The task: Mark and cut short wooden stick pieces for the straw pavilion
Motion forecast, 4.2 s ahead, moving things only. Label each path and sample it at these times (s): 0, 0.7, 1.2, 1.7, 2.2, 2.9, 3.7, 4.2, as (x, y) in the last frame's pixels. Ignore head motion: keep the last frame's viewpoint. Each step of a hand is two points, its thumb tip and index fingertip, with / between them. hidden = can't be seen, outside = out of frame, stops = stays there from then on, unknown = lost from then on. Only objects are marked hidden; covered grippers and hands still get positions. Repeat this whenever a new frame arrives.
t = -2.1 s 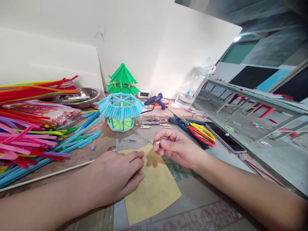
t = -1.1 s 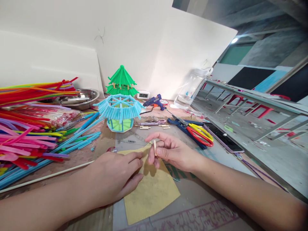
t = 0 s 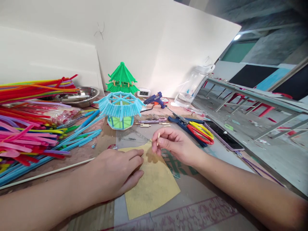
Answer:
short wooden stick piece: (158, 139) (150, 151) (150, 153) (150, 155) (152, 154) (162, 134) (166, 125) hidden
left hand: (140, 170)/(139, 167) (140, 171)/(140, 166) (142, 171)/(145, 165) stops
right hand: (156, 141)/(153, 141) (149, 151)/(151, 155) (151, 151)/(154, 156) (150, 155)/(154, 159) (151, 154)/(154, 158) (162, 129)/(165, 137) (169, 125)/(163, 126) (158, 129)/(154, 131)

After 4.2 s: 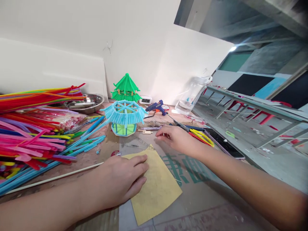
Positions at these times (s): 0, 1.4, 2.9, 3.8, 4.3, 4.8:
short wooden stick piece: (156, 137) (156, 152) (153, 153) (152, 164) (153, 158) (155, 151)
right hand: (159, 136)/(156, 138) (157, 152)/(153, 154) (157, 155)/(153, 161) (154, 159)/(152, 164) (154, 158)/(153, 163) (156, 151)/(158, 152)

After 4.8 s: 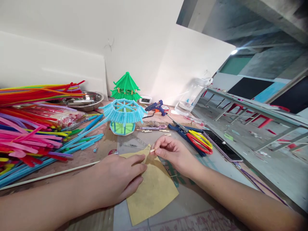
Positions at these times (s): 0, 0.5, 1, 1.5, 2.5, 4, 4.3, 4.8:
short wooden stick piece: (153, 151) (158, 149) (160, 152) (157, 155) (149, 166) (150, 166) (155, 155) (153, 159)
left hand: (140, 177)/(147, 172) (140, 177)/(146, 171) (139, 177)/(144, 174) (139, 177)/(147, 170) (145, 170)/(142, 170) (143, 174)/(141, 174) (142, 177)/(145, 172) (143, 183)/(149, 170)
right hand: (154, 151)/(155, 152) (162, 148)/(152, 145) (160, 150)/(159, 147) (159, 149)/(160, 152) (146, 165)/(148, 167) (147, 167)/(148, 169) (155, 153)/(154, 159) (156, 158)/(155, 166)

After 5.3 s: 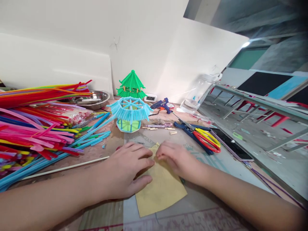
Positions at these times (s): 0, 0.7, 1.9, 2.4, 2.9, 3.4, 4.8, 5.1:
short wooden stick piece: (157, 158) (156, 163) (156, 165) (155, 162) (156, 159) (157, 161) (154, 166) (153, 166)
left hand: (150, 179)/(155, 168) (150, 181)/(156, 169) (152, 169)/(155, 161) (151, 166)/(149, 169) (150, 164)/(151, 167) (150, 166)/(152, 170) (151, 167)/(151, 170) (151, 167)/(152, 168)
right hand: (159, 159)/(158, 166) (158, 157)/(158, 164) (156, 164)/(154, 167) (157, 160)/(155, 164) (158, 158)/(155, 158) (157, 162)/(153, 163) (154, 166)/(154, 168) (154, 165)/(155, 167)

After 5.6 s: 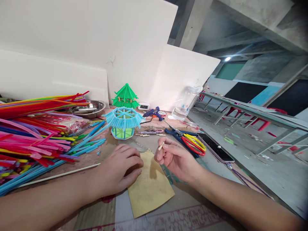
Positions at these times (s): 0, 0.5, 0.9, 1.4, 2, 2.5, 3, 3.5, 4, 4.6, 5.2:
short wooden stick piece: (161, 146) (151, 156) (151, 157) (148, 165) (147, 170) (149, 169) (149, 166) (150, 157) (145, 165) (144, 163) (143, 159)
yellow sandpaper sheet: (148, 183) (148, 183) (148, 183) (140, 183) (141, 182) stops
left hand: (139, 169)/(143, 168) (139, 176)/(146, 169) (139, 175)/(146, 170) (140, 175)/(147, 169) (140, 174)/(145, 174) (139, 174)/(145, 175) (137, 172)/(147, 173) (134, 173)/(146, 172) (140, 168)/(141, 172) (138, 165)/(138, 169) (138, 159)/(138, 165)
right hand: (161, 146)/(160, 145) (151, 156)/(151, 159) (151, 156)/(152, 160) (148, 164)/(149, 167) (150, 163)/(151, 167) (150, 165)/(150, 169) (152, 168)/(149, 169) (150, 158)/(150, 159) (145, 164)/(142, 166) (149, 160)/(146, 166) (146, 159)/(143, 158)

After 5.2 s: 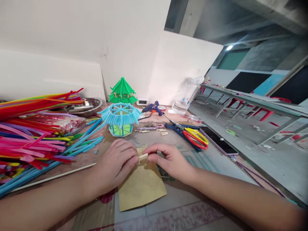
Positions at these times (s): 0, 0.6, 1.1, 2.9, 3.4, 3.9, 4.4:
short wooden stick piece: (143, 156) (165, 126) (167, 126) hidden hidden hidden hidden
left hand: (137, 156)/(138, 162) (139, 170)/(138, 168) (137, 169)/(139, 169) (138, 172)/(142, 166) (140, 171)/(144, 163) (140, 172)/(143, 164) (139, 173)/(143, 161)
right hand: (146, 155)/(142, 155) (165, 127)/(164, 128) (168, 127)/(165, 124) (154, 149)/(144, 144) (149, 142)/(151, 143) (149, 149)/(149, 151) (146, 154)/(146, 159)

